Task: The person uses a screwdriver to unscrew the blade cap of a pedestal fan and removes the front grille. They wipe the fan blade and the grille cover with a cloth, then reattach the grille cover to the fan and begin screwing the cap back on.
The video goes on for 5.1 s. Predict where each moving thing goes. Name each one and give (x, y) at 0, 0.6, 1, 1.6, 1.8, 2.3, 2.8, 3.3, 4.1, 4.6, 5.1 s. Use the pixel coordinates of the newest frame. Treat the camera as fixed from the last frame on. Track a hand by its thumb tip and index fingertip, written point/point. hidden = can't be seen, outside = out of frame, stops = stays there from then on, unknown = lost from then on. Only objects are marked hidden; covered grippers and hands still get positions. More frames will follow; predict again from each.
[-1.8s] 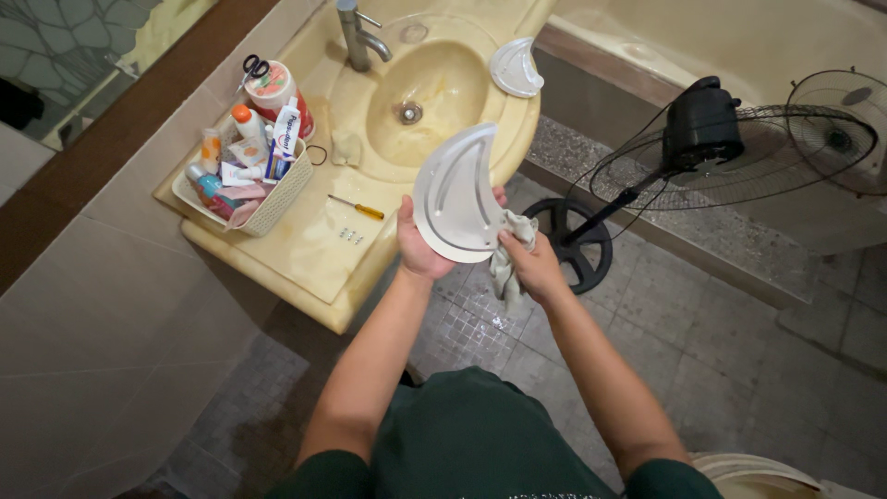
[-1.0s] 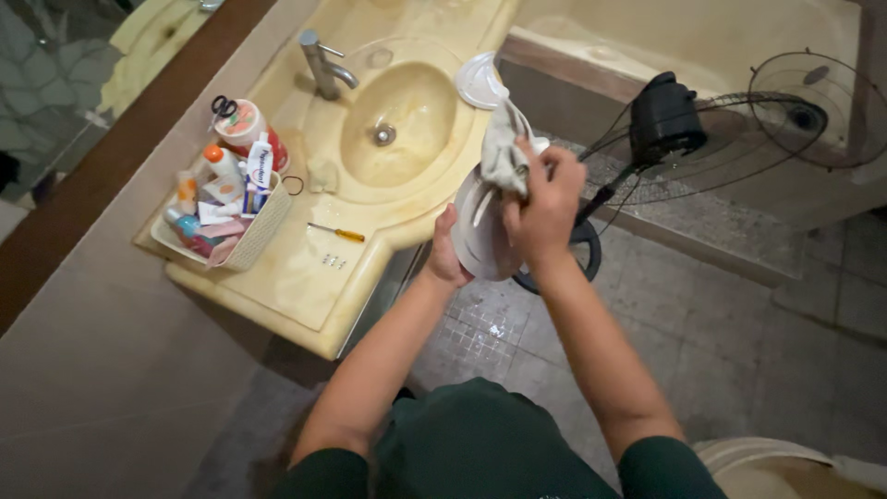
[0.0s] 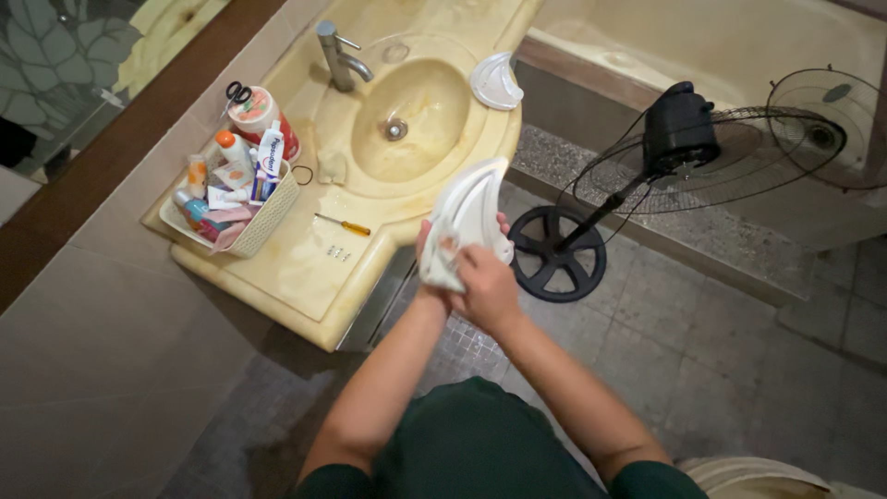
translucent crescent fan blade: (470, 212) (459, 243) (427, 213) (384, 235) (312, 227) (266, 270) (288, 246) (297, 240) (276, 265) (266, 275) (261, 272)
light grey cloth: (443, 261) (476, 186) (393, 259) (413, 194) (397, 237) (348, 263) (298, 291) stops
yellow-handled screwdriver: (344, 225) (344, 225) (344, 225) (344, 225) (344, 225) (344, 225) (340, 223) (345, 226) (325, 258) (312, 305) (303, 318)
left hand: (419, 222)/(489, 205) (417, 232)/(468, 209) (376, 230)/(439, 213) (367, 242)/(377, 236) (301, 247)/(301, 239) (244, 286)/(247, 277) (291, 267)/(285, 264) (295, 259)/(292, 255) (277, 285)/(273, 282) (263, 294)/(259, 290) (260, 292)/(259, 286)
right hand: (445, 284)/(444, 245) (478, 207)/(485, 185) (408, 272)/(399, 242) (424, 188)/(426, 177) (401, 219)/(418, 204) (322, 293)/(319, 277) (368, 248)/(375, 246) (370, 242)/(368, 228) (345, 272)/(341, 265) (338, 315)/(331, 305) (327, 318)/(314, 313)

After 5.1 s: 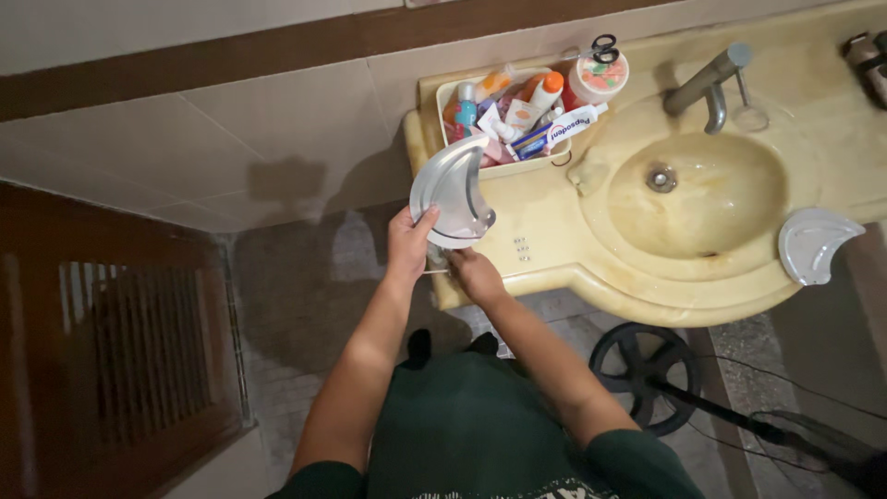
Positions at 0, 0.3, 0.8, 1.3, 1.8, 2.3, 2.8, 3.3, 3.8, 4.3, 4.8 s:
translucent crescent fan blade: (450, 195) (454, 195) (470, 194) (472, 198) (516, 215) (635, 341) (712, 442) (779, 457) (846, 473) outside outside
yellow-handled screwdriver: (449, 270) (464, 265) (548, 233) (528, 238) (595, 269) (665, 435) outside outside outside outside outside
left hand: (435, 210)/(438, 204) (438, 209)/(441, 202) (455, 208)/(459, 204) (456, 212)/(459, 209) (495, 218)/(498, 214) (604, 339)/(614, 331) (666, 464)/(673, 463) outside outside outside outside
right hand: (453, 269)/(448, 255) (469, 265)/(465, 252) (532, 234)/(537, 229) (518, 244)/(521, 240) (558, 267)/(556, 267) (617, 393)/(618, 389) outside outside outside outside outside

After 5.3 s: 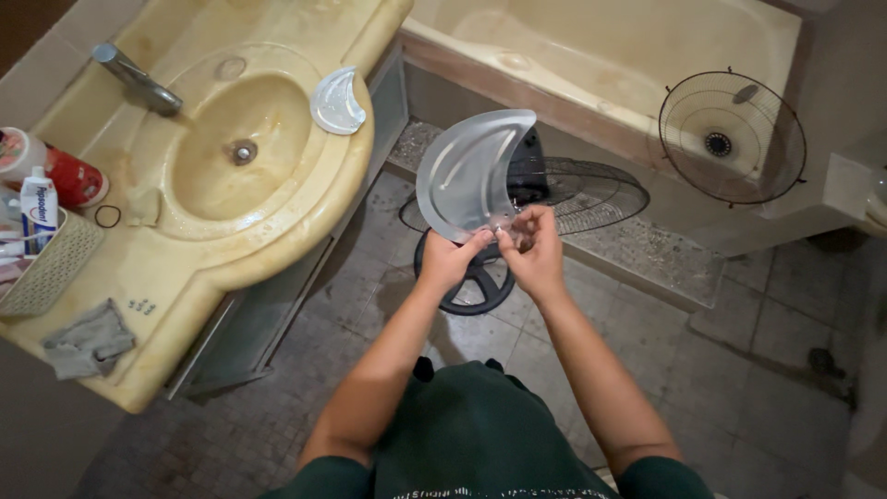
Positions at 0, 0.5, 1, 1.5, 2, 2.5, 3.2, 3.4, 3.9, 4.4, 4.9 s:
translucent crescent fan blade: (466, 173) (473, 176) (418, 163) (410, 165) (443, 165) (482, 183) (502, 233) (504, 236) (510, 244) (507, 240) (512, 233)
yellow-handled screwdriver: (524, 236) (532, 230) (504, 233) (493, 244) (506, 240) (532, 245) (515, 262) (520, 265) (526, 266) (523, 263) (522, 258)
left hand: (487, 235)/(485, 226) (486, 236)/(489, 231) (455, 216)/(453, 214) (450, 216)/(449, 213) (449, 215)/(456, 210) (473, 233)/(471, 228) (483, 242)/(485, 231) (490, 238)/(492, 227) (487, 228)/(493, 222) (483, 226)/(492, 218) (485, 217)/(491, 221)
right hand: (501, 232)/(520, 217) (502, 237)/(503, 230) (505, 258)/(509, 221) (499, 258)/(499, 239) (508, 254)/(512, 236) (533, 257)/(540, 243) (514, 276)/(516, 267) (517, 275)/(519, 265) (521, 271)/(522, 262) (518, 268)/(519, 259) (521, 257)/(518, 251)

